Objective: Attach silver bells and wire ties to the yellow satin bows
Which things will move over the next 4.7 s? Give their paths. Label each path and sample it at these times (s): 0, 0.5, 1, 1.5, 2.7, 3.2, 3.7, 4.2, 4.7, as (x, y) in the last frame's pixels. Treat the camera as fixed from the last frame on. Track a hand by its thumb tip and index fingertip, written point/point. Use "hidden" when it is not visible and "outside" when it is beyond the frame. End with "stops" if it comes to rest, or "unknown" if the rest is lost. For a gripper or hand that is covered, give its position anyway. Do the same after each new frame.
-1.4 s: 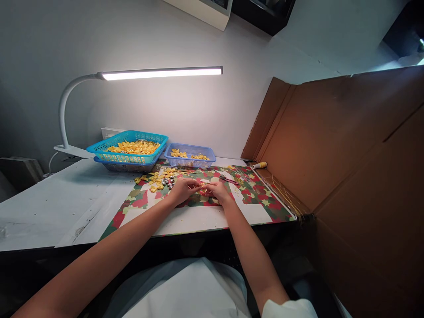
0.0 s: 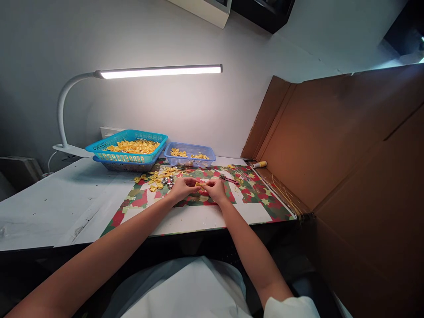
right hand: (200, 181)/(203, 187) (200, 184)/(202, 189) (201, 185)/(199, 191) (200, 187)/(199, 189) (198, 180)/(200, 184) (216, 174)/(216, 179) (219, 182)/(217, 183) (220, 182)/(218, 185) (223, 176)/(222, 178)

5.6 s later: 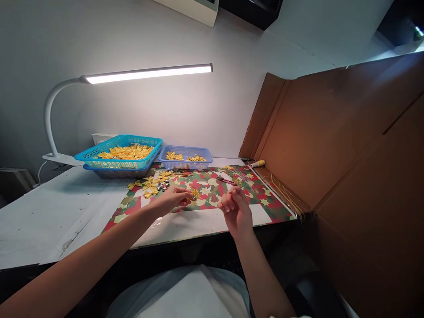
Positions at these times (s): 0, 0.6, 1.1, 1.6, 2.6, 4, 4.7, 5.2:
yellow satin bow with silver bell and tie: (195, 194) (196, 203) (197, 213) (192, 199) (191, 201) stops
left hand: (196, 194)/(194, 198) (196, 205)/(190, 205) (196, 215)/(192, 215) (189, 195)/(188, 200) (190, 201)/(187, 201) (191, 203)/(187, 205) stops
right hand: (234, 190)/(231, 194) (228, 205)/(229, 208) (203, 185)/(206, 190) (200, 203)/(198, 207) (202, 203)/(200, 211) (203, 204)/(198, 206) (201, 205)/(197, 208) (200, 203)/(199, 208)

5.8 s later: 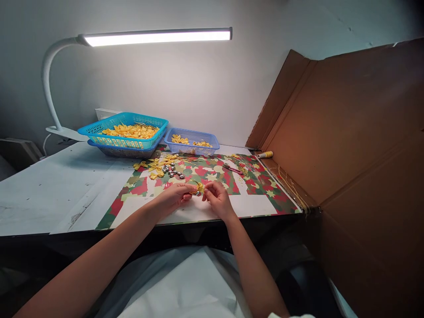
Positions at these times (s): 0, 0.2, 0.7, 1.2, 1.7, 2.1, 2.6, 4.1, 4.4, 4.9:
right hand: (203, 190)/(204, 192) (202, 190)/(204, 192) (203, 190)/(205, 194) (203, 191)/(204, 195) (205, 191)/(205, 195) (204, 191)/(206, 195) (205, 191)/(205, 196) (210, 195)/(207, 199) stops

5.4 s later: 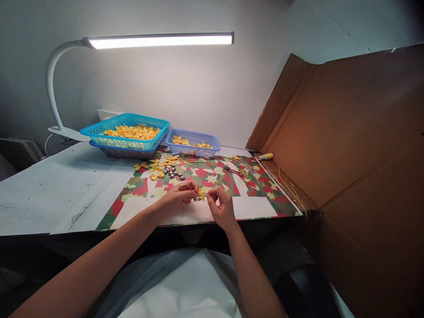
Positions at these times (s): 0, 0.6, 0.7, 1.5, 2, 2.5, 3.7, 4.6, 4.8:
yellow satin bow with silver bell and tie: (201, 194) (199, 194) (200, 194) (200, 192) (201, 191) (198, 191) (201, 181) (207, 185) (207, 185)
left hand: (198, 195)/(195, 194) (199, 194)/(193, 188) (198, 195)/(192, 189) (199, 194)/(193, 189) (202, 193)/(194, 185) (201, 192)/(194, 186) (205, 182)/(201, 178) (205, 185)/(205, 186) (204, 185)/(205, 186)
right hand: (210, 196)/(208, 201) (210, 197)/(207, 201) (209, 197)/(207, 201) (204, 195)/(203, 199) (204, 191)/(202, 195) (203, 192)/(198, 189) (233, 166)/(230, 170) (208, 187)/(211, 186) (206, 188)/(211, 187)

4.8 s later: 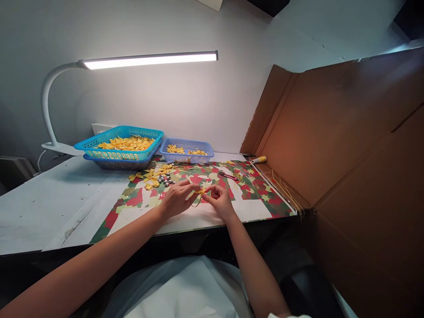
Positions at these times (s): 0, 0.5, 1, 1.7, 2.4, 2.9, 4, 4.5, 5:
right hand: (201, 194)/(205, 193) (199, 195)/(204, 194) (199, 195)/(204, 197) (200, 195)/(204, 197) (196, 197)/(201, 199) (200, 197)/(195, 193) (204, 189)/(201, 195) (199, 197)/(204, 195) (196, 199)/(205, 199)

